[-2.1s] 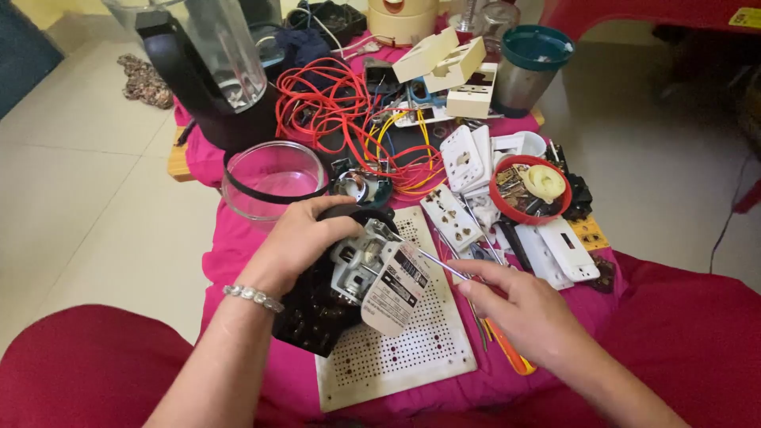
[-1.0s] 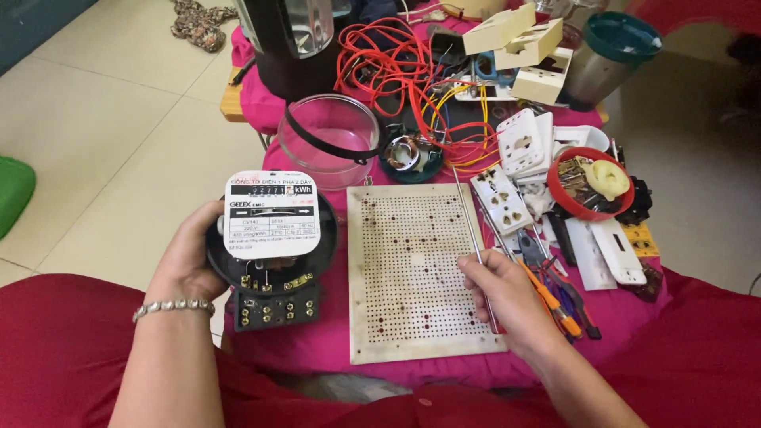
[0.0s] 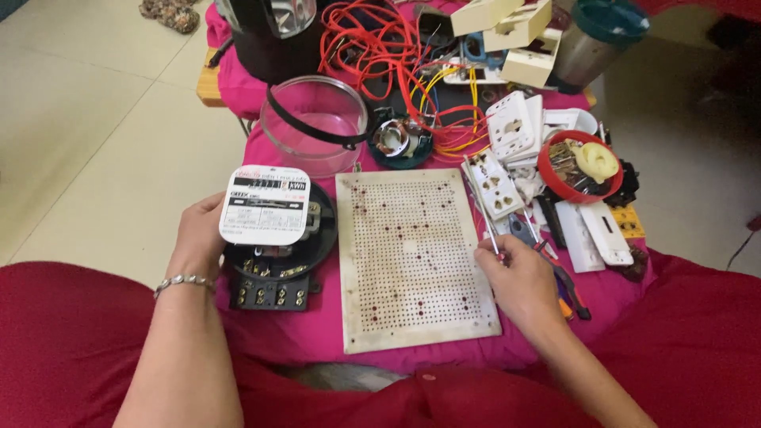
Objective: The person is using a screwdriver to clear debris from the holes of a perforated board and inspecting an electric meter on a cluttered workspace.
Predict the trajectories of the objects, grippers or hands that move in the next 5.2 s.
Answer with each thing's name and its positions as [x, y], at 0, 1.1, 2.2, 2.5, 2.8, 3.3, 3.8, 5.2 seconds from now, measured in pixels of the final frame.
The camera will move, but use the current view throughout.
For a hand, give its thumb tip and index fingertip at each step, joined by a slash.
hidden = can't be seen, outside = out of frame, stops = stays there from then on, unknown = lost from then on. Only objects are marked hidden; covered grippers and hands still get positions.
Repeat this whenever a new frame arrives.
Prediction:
long screwdriver with red handle: [490, 232] [484, 265] stops
crumpled white tissue wad: [528, 182] [528, 182] [454, 249] [443, 254] [455, 191] [442, 167] [433, 165] [475, 226]
left hand: [245, 191]/[244, 195] [388, 305]/[376, 271] [384, 291]/[367, 251] [390, 291]/[355, 246] [398, 293]/[359, 249] stops
right hand: [482, 256]/[482, 251] [484, 251]/[491, 233] [472, 249]/[482, 225] [430, 262]/[436, 236] [452, 198]/[452, 187] [443, 169]/[442, 162] [435, 175]/[429, 167] [480, 228]/[474, 221]

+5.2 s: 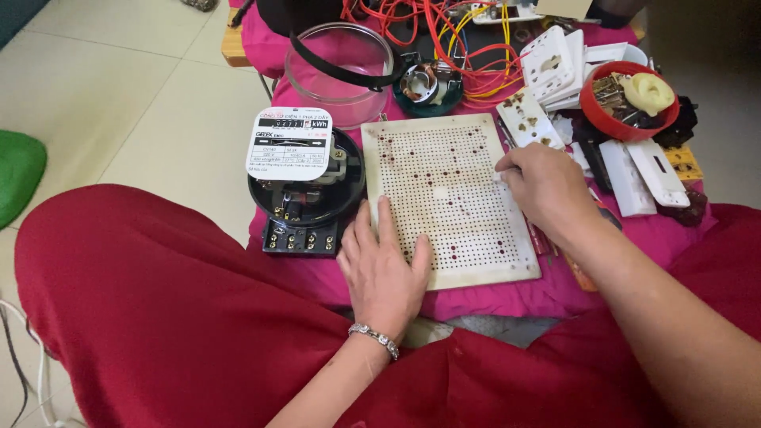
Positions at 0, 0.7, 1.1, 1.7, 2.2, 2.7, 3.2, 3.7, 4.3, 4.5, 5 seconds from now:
crumpled white tissue wad: [502, 176] [512, 225] [517, 252] [405, 220] [386, 174] [384, 158] [389, 227] [433, 283] [575, 169] [581, 162] [664, 46]
left hand: [424, 238]/[385, 197] [420, 237]/[382, 199] [380, 218]/[369, 195] [360, 218]/[367, 192] [353, 218]/[364, 196] [358, 221]/[369, 198] [357, 224]/[367, 201] [390, 220]/[368, 199] [498, 216]/[470, 175] [505, 190]/[472, 156] [508, 169]/[479, 125]
right hand: [508, 174]/[501, 169] [464, 277]/[450, 268] [514, 260]/[506, 245] [416, 225]/[402, 211] [388, 176]/[382, 166] [383, 162]/[378, 152] [398, 230]/[387, 219] [437, 291]/[428, 282] [598, 181]/[585, 161] [603, 168]/[586, 152] [669, 55]/[666, 44]

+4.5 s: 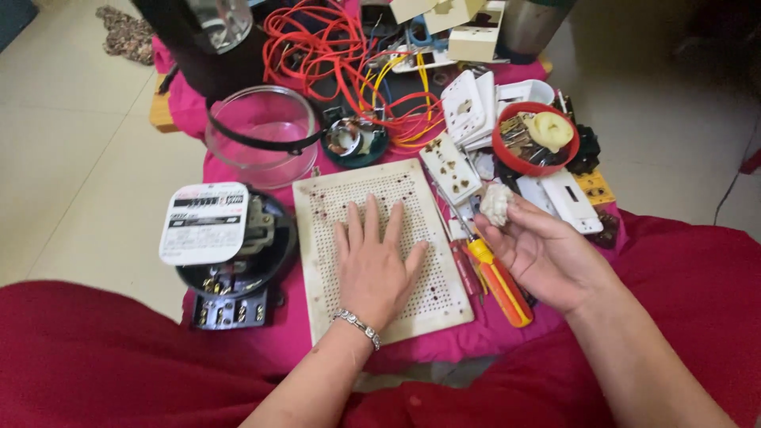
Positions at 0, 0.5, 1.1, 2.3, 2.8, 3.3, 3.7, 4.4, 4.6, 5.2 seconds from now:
crumpled white tissue wad: [496, 203] [562, 85] [524, 85] [533, 84] [533, 84] stops
left hand: [426, 238]/[397, 203] [435, 212]/[404, 170] [442, 204]/[414, 157] [448, 206]/[419, 161] stops
right hand: [514, 209]/[500, 193] [567, 94]/[564, 82] [528, 86]/[523, 81] [535, 80]/[529, 82] [531, 86]/[531, 89] [535, 83]/[533, 92] [532, 89]/[529, 85] [536, 78]/[526, 80] [532, 76]/[525, 77] [535, 81]/[533, 85]

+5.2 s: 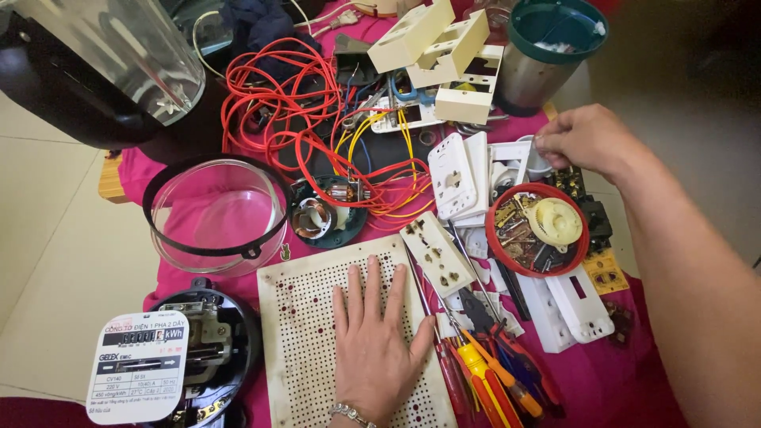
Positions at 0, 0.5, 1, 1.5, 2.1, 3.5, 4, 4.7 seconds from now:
crumpled white tissue wad: [540, 155] [538, 153] [541, 148] [543, 146] [543, 144] [386, 265] [345, 284] [372, 232]
left hand: [432, 318]/[398, 265] [433, 317]/[399, 264] [432, 318]/[400, 265] [433, 317]/[401, 264] [434, 317]/[400, 264] [381, 346]/[354, 293] [354, 398]/[312, 337] [362, 396]/[319, 334]
right hand: [543, 146]/[540, 148] [544, 146]/[540, 142] [540, 158]/[532, 137] [543, 148]/[541, 145] [541, 150]/[544, 143] [386, 271]/[391, 256] [342, 289]/[348, 277] [373, 237]/[382, 238]

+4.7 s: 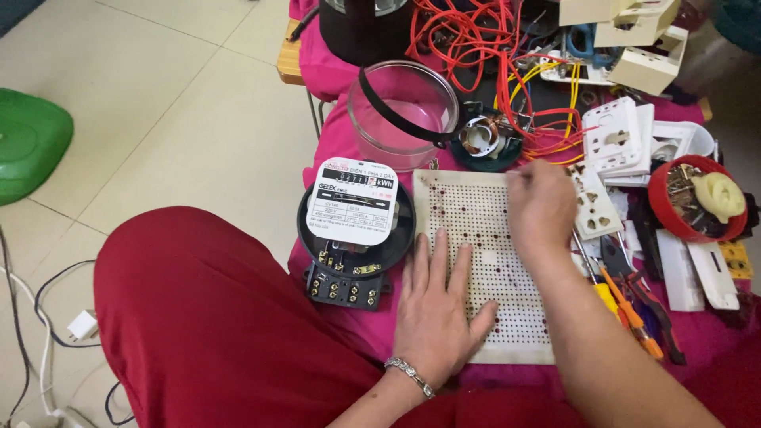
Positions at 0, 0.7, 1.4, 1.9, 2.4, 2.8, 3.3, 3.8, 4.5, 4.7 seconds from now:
crumpled white tissue wad: [514, 175] hidden hidden hidden hidden [509, 180] hidden hidden [533, 220] [538, 207]
left hand: [492, 305]/[463, 243] [492, 301]/[463, 243] [486, 303]/[464, 256] [486, 307]/[466, 260] [485, 312]/[468, 261] stops
right hand: [513, 179]/[521, 182] [432, 169]/[444, 171] [419, 204]/[422, 207] [421, 204]/[426, 205] [483, 179]/[490, 183] [510, 181]/[520, 184] [549, 217]/[557, 217] [554, 236]/[559, 237] [537, 217]/[546, 224] [540, 209]/[548, 211]

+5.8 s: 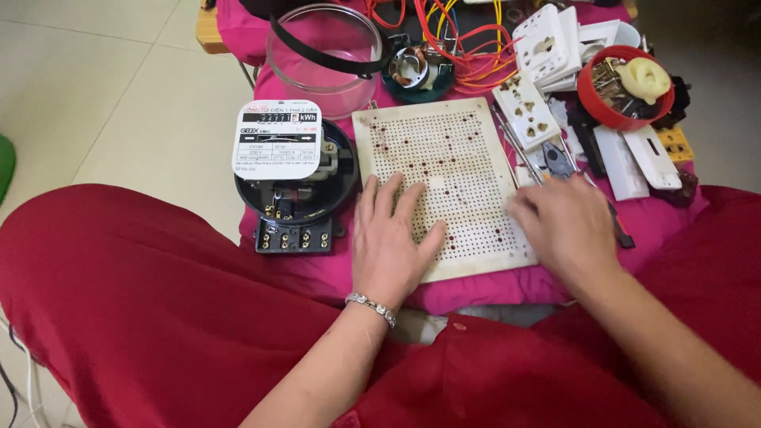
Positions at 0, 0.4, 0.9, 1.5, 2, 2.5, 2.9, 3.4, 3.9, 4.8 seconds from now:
crumpled white tissue wad: [507, 211] [519, 247] [508, 189] [501, 177] [507, 196] hidden hidden hidden [479, 255] hidden
left hand: [440, 226]/[419, 186] [438, 226]/[418, 188] [444, 226]/[423, 186] [439, 228]/[417, 186] [443, 228]/[421, 185] [443, 230]/[424, 189] [443, 227]/[422, 186] [371, 186]/[399, 170] [302, 181]/[348, 147] [316, 179]/[362, 146]
right hand: [512, 204]/[520, 205] [526, 251]/[529, 248] [514, 186]/[518, 187] [502, 177]/[507, 176] [509, 195]/[514, 195] [512, 268]/[517, 268] [510, 267]/[513, 265] [479, 266]/[483, 262] [468, 261]/[469, 253] [378, 192]/[385, 189]

